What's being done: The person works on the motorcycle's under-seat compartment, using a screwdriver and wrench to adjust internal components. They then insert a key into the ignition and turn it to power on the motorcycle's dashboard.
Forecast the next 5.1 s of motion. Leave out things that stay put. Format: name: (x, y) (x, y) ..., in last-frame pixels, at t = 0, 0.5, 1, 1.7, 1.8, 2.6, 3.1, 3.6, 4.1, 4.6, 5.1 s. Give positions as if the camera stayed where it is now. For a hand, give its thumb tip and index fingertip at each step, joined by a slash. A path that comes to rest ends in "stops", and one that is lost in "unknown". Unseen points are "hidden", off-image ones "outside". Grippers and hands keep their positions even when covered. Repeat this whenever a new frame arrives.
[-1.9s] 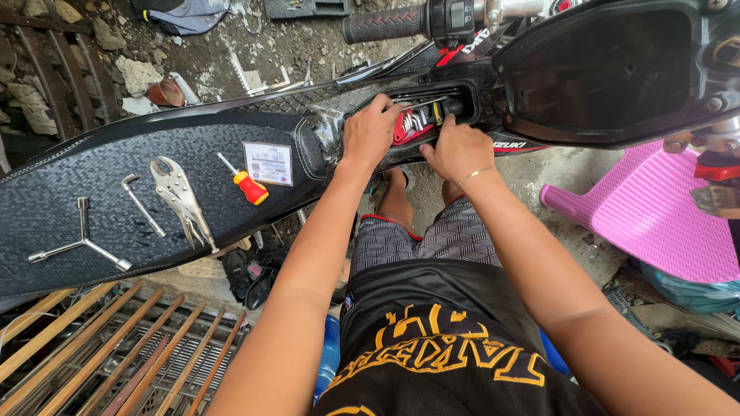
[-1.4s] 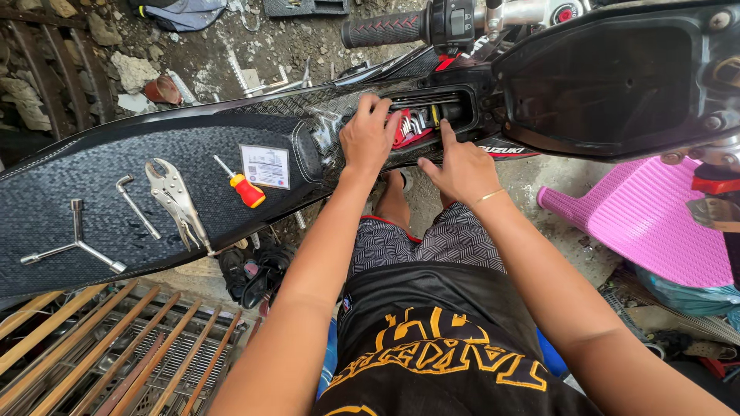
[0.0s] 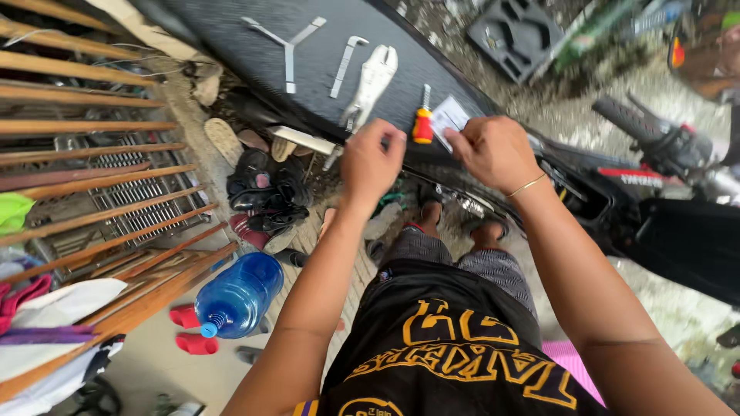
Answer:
L-shaped metal socket wrench: (343, 66) (358, 61) (403, 105) (555, 206) (554, 206) (553, 209) (558, 210) (562, 209) (557, 206) (554, 210) (548, 205)
left hand: (401, 133)/(394, 134) (350, 73)/(349, 67) (395, 123)/(389, 122) (546, 200)/(552, 197) (546, 201)/(551, 196) (543, 207)/(547, 203) (552, 206)/(553, 206) (557, 210)/(555, 205) (553, 202)/(551, 201) (552, 206)/(553, 206) (557, 197)/(552, 197)
right hand: (445, 138)/(467, 151) (435, 233)/(428, 213) (489, 226)/(488, 203) (548, 309)/(552, 297) (548, 311)/(551, 299) (554, 305)/(557, 293) (555, 302)/(557, 291) stops

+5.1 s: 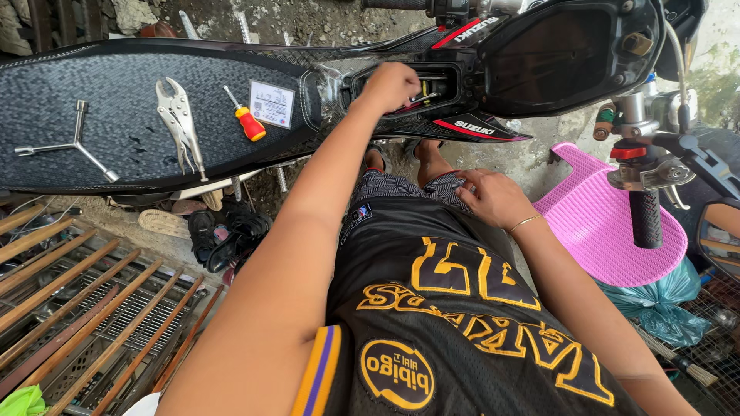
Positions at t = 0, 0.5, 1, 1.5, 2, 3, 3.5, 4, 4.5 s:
left hand: (416, 89)/(414, 91) (418, 98)/(423, 95) (421, 89)/(427, 90) (396, 109)/(394, 83) (404, 115)/(389, 77) (372, 162)/(361, 131) (314, 190)/(307, 178) (92, 147)/(51, 158) (257, 127)/(217, 114)
right hand: (457, 191)/(457, 175) (451, 188)/(450, 174) (456, 191)/(454, 176) (440, 171)/(433, 145) (418, 126)/(431, 82) (405, 140)/(401, 94) (405, 133)/(407, 102) (333, 158)/(321, 134) (340, 185)/(337, 170)

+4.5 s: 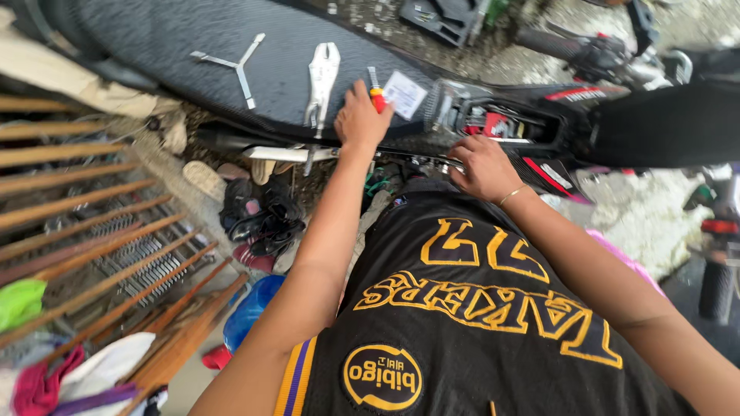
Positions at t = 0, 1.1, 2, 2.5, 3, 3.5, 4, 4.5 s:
red and yellow stubby screwdriver: (377, 97) (438, 167) (527, 128) (526, 136) (554, 154) (576, 167) (558, 152) (524, 157)
left hand: (392, 107)/(364, 87) (431, 149)/(432, 153) (510, 133)/(509, 129) (506, 129)/(506, 128) (528, 143)/(518, 149) (560, 159)/(545, 156) (527, 157)/(514, 135) (520, 148)/(518, 149)
right hand: (452, 170)/(452, 157) (450, 191)/(440, 155) (539, 134)/(538, 121) (517, 144)/(522, 127) (533, 159)/(543, 141) (551, 166)/(559, 153) (553, 161)/(563, 135) (526, 181)/(540, 147)

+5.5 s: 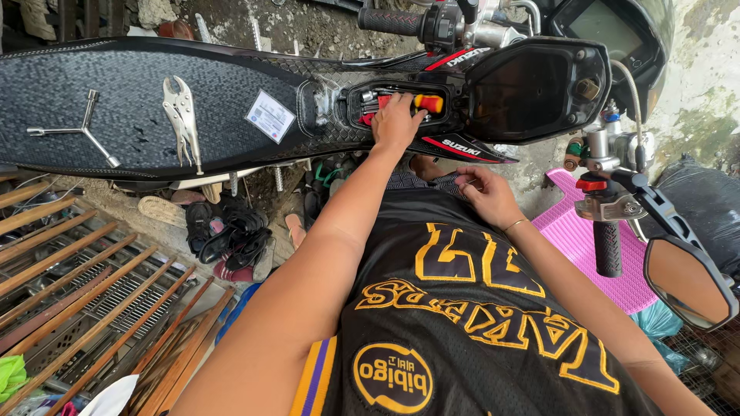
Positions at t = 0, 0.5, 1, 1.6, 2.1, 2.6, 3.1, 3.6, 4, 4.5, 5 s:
red and yellow stubby screwdriver: (425, 103) (426, 99) (436, 106) stops
silver locking pliers: (182, 120) (182, 120) (182, 120) (182, 120) (167, 118) (192, 104) (403, 104) (420, 97) stops
white laminated card: (269, 117) (269, 117) (269, 117) (269, 117) (269, 117) (269, 117) (269, 117) (269, 117) (269, 117) (269, 117) (306, 109)
left hand: (424, 114)/(412, 97) (418, 111)/(420, 96) (428, 106)/(431, 103) (361, 119)/(367, 113) (172, 139)/(130, 127) (203, 128)/(169, 116) (387, 127)/(392, 95) (409, 112)/(414, 85) (444, 154)/(414, 99) (381, 165)/(371, 152) (313, 135)/(302, 116)
right hand: (465, 187)/(459, 170) (465, 186)/(459, 173) (464, 186)/(460, 174) (445, 178)/(445, 169) (367, 173)/(374, 186) (386, 185)/(383, 172) (421, 181)/(420, 170) (476, 193)/(477, 183) (466, 183)/(465, 174) (442, 166)/(444, 176) (396, 173)/(384, 166)

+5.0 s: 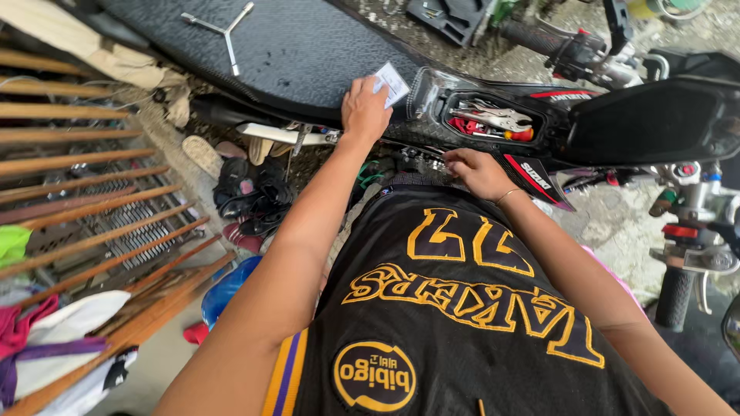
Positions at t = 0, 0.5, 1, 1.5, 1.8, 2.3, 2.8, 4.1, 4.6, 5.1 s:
white laminated card: (388, 86) (475, 145) (481, 128) (473, 117) (475, 115) (473, 112) (460, 107) (450, 101) stops
left hand: (390, 107)/(387, 86) (462, 146)/(463, 151) (447, 130)/(445, 117) (454, 146)/(462, 116) (401, 84)/(398, 76) (370, 75)/(367, 69) (382, 67)/(378, 67) (497, 95)/(497, 94) stops
right hand: (455, 164)/(444, 156) (477, 152)/(480, 147) (485, 134)/(490, 136) (477, 127)/(485, 112) (481, 126)/(491, 112) (482, 120)/(475, 112) (470, 114)/(465, 99) (514, 187)/(516, 179) (517, 186)/(519, 177) (520, 185)/(522, 175)

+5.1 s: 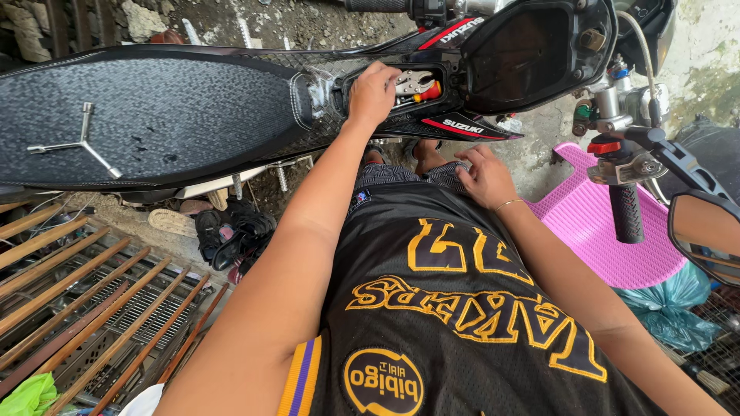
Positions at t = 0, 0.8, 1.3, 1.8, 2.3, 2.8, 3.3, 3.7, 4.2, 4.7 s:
black hinged compartment lid: (536, 55) (536, 55) (536, 55) (536, 55) (536, 55) (455, 57) (410, 85) stops
left hand: (393, 81)/(399, 75) (406, 100)/(409, 81) (406, 99)/(406, 77) (404, 99)/(405, 78) (418, 111)/(412, 96) (390, 154)/(385, 122) (357, 115)/(355, 112) (354, 126)/(346, 129) (377, 145)/(365, 106) (374, 162)/(365, 144)
right hand: (457, 171)/(456, 157) (465, 170)/(465, 156) (467, 165)/(468, 149) (466, 172)/(467, 156) (541, 129)/(571, 117) (430, 95)/(418, 83) (349, 191)/(336, 166) (398, 175)/(393, 150) (518, 114)/(531, 97) (553, 38)/(564, 21)

